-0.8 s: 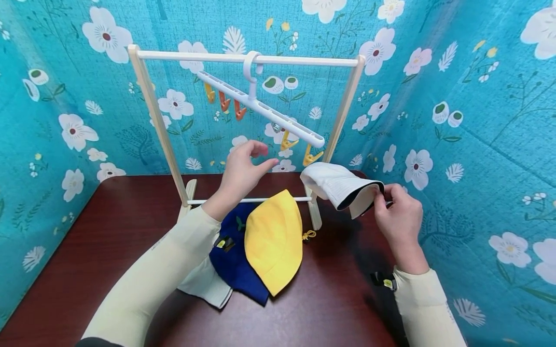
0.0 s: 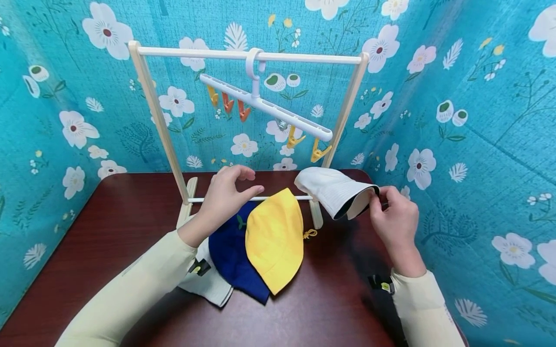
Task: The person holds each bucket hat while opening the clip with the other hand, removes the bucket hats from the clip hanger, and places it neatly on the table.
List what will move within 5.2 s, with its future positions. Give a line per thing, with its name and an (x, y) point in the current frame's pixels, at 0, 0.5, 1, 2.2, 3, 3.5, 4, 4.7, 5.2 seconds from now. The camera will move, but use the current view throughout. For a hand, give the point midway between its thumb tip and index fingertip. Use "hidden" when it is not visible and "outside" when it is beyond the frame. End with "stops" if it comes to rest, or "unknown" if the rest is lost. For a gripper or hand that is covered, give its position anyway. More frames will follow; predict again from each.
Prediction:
white bucket hat with black lining: (335, 191) (322, 189) (311, 200) (311, 222) (314, 233) (315, 236) (319, 235) stops
left hand: (263, 183) (250, 187) (241, 189) (231, 204) (226, 211) (222, 214) (220, 216) (219, 221) (216, 222)
right hand: (379, 192) (365, 187) (351, 192) (348, 216) (350, 239) (351, 246) stops

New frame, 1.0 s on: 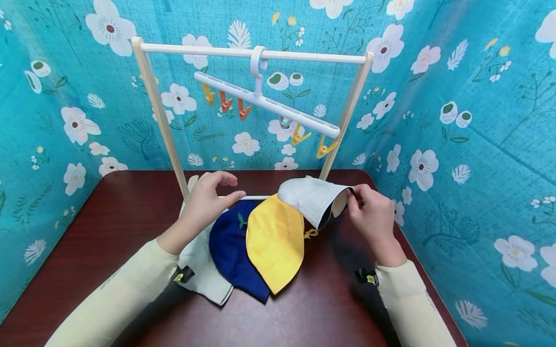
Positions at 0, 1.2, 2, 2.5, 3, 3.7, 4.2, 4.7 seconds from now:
white bucket hat with black lining: (313, 200) (312, 222) (315, 232) (316, 236) (320, 235) stops
left hand: (243, 188) (233, 203) (227, 209) (223, 213) (222, 215) (221, 219) (217, 221) (214, 220)
right hand: (353, 192) (350, 216) (352, 239) (352, 246) stops

